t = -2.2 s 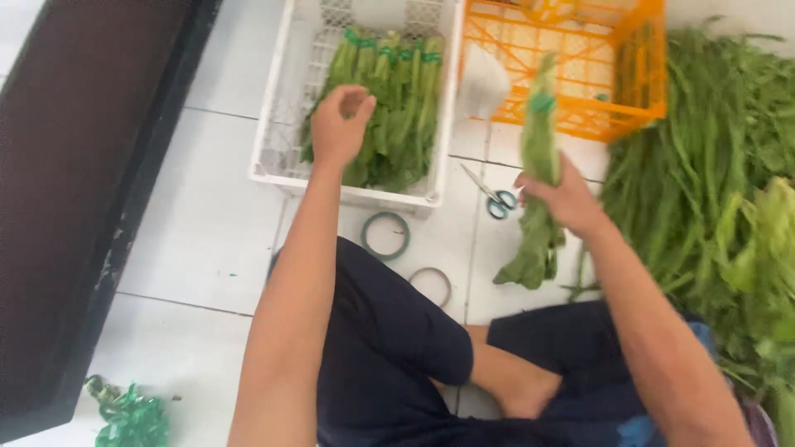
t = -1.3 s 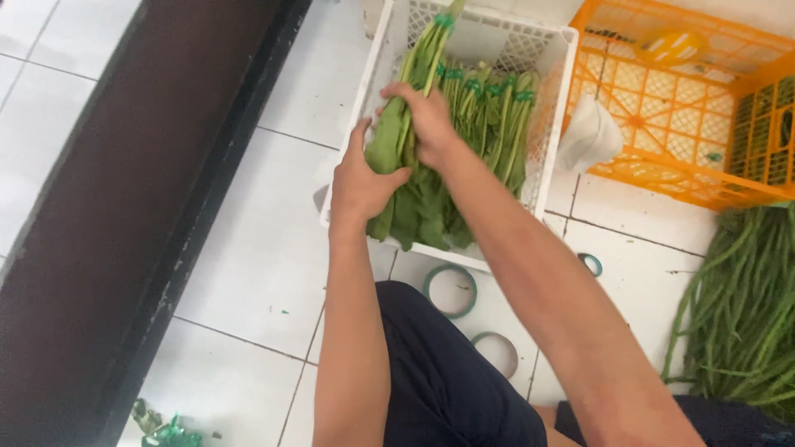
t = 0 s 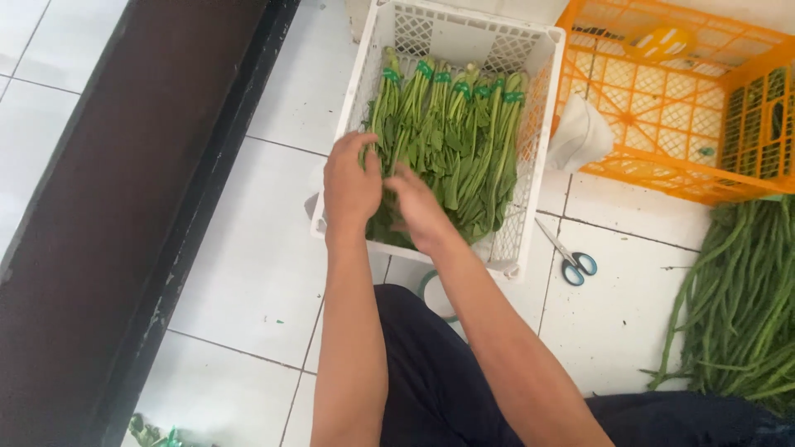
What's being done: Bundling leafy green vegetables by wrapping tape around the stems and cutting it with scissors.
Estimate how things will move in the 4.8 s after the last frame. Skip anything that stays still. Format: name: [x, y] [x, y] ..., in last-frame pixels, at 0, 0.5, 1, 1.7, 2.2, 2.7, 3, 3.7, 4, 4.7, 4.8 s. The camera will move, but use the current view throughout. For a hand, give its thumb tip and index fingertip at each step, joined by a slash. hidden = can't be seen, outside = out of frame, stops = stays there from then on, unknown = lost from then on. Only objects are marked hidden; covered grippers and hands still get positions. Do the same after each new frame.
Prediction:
left hand: [368, 152]/[375, 138] [395, 100]/[398, 79] [390, 91]/[384, 92] [400, 94]/[391, 78] [398, 96]/[394, 71] [406, 111]/[399, 71] [403, 111]/[391, 89] [516, 305]/[524, 291] [521, 327]/[519, 312] [532, 359]/[532, 345] [535, 360]/[533, 347]
right hand: [384, 177]/[394, 165] [510, 179]/[541, 130] [512, 176]/[535, 129] [510, 179]/[528, 134] [509, 181]/[529, 134] [511, 181]/[530, 133] [515, 186]/[539, 136] [578, 247]/[596, 224] [613, 361]/[599, 345] [618, 354]/[602, 340] [619, 358]/[600, 343]

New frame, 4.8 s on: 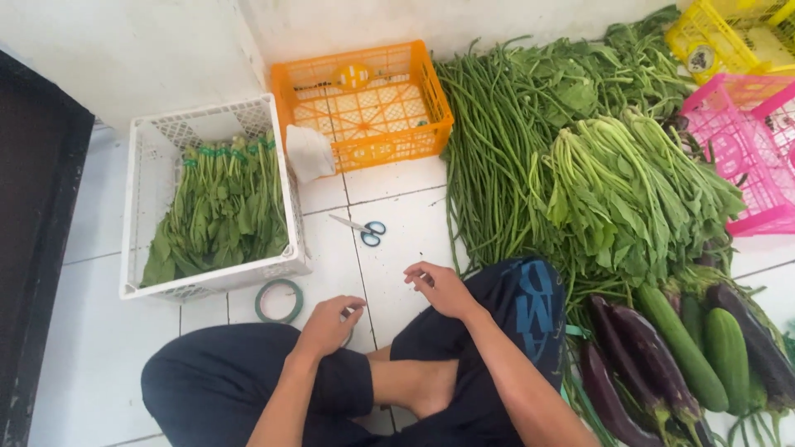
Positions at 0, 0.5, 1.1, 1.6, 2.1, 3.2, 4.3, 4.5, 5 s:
loose bunch of leafy greens: hidden hidden [577, 191] [602, 172] [473, 207] [377, 280] [435, 242] [420, 261] [427, 226]
left hand: [360, 309]/[365, 302] [361, 329]/[368, 321] [359, 336]/[362, 324] [367, 327]/[367, 316] [455, 193]/[445, 170] [339, 290]/[332, 262] [410, 248]/[395, 219] [411, 246]/[398, 214] [370, 266]/[368, 245]
right hand: [416, 278]/[405, 275] [479, 233]/[475, 230] [563, 180]/[577, 182] [613, 152]/[613, 142] [464, 208]/[471, 193] [524, 174]/[538, 180] [562, 163]/[556, 150] [533, 184]/[528, 166] [547, 169]/[550, 151]

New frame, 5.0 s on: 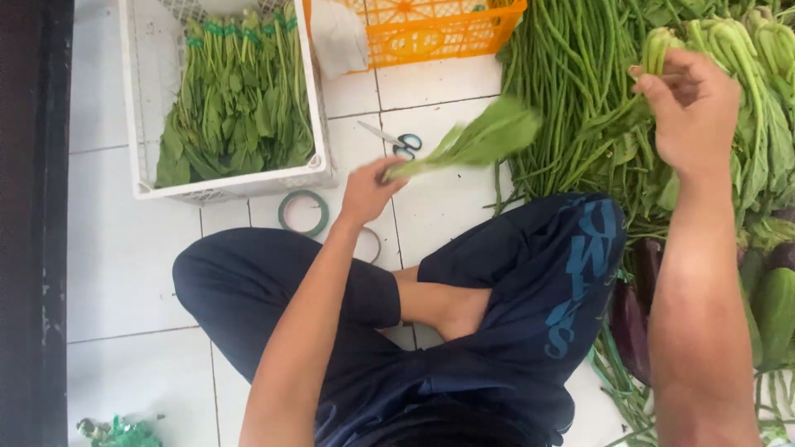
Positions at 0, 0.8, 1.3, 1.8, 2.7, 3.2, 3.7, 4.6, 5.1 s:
loose bunch of leafy greens: [472, 143] [440, 173] stops
left hand: [403, 184]/[402, 160] [379, 202]/[382, 191] [379, 192]/[380, 186] [384, 185]/[382, 176] [388, 192]/[387, 181] [386, 192]/[387, 183] [384, 191]/[387, 182] [388, 198]/[387, 186] [384, 191]/[386, 179]
right hand: [645, 82]/[659, 56] [420, 187]/[414, 180] [483, 109]/[477, 103] [437, 168]/[428, 157] [413, 183]/[406, 173] [460, 167]/[453, 164] [454, 176]/[448, 164] [415, 191]/[410, 177] [414, 185]/[411, 175]

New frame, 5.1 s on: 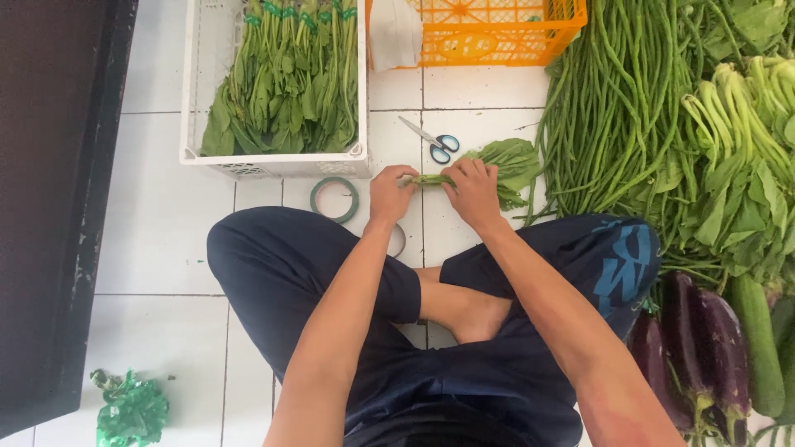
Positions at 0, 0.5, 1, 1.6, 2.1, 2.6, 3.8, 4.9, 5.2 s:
thin roll of green tape: [386, 240] [386, 240] [386, 240] [386, 240] [386, 240] [421, 199] [413, 210] [418, 201] [420, 199]
left hand: [413, 186]/[417, 175] [414, 189]/[415, 179] [415, 188]/[419, 178] [414, 191]/[415, 177] [390, 203]/[396, 192] [409, 184]/[415, 182] [413, 187]/[421, 181] [417, 185]/[423, 179] [419, 184]/[426, 176]
right hand: [445, 184]/[444, 173] [448, 182]/[450, 170] [470, 175]/[471, 166] [469, 177]/[466, 162] [452, 190]/[452, 180] [438, 202]/[444, 172] [431, 207]/[440, 174] [437, 202]/[446, 171] [438, 201]/[445, 169]

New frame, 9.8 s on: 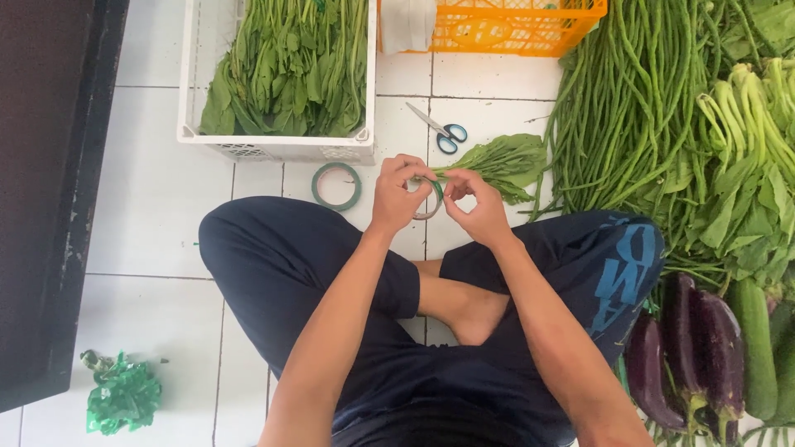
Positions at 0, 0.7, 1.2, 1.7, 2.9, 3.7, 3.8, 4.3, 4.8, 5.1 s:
thin roll of green tape: [422, 197] [423, 199] [421, 199] [421, 199] [415, 196] [417, 202] [422, 202] [442, 201] [454, 205] [439, 220]
right hand: [446, 198]/[446, 174] [445, 202]/[448, 191] [445, 204]/[447, 193] [445, 205]/[446, 192] [441, 195]/[443, 185] [444, 207]/[446, 191] [448, 204]/[449, 187] [466, 195]/[472, 180] [485, 183]/[493, 172] [493, 176]/[506, 169]

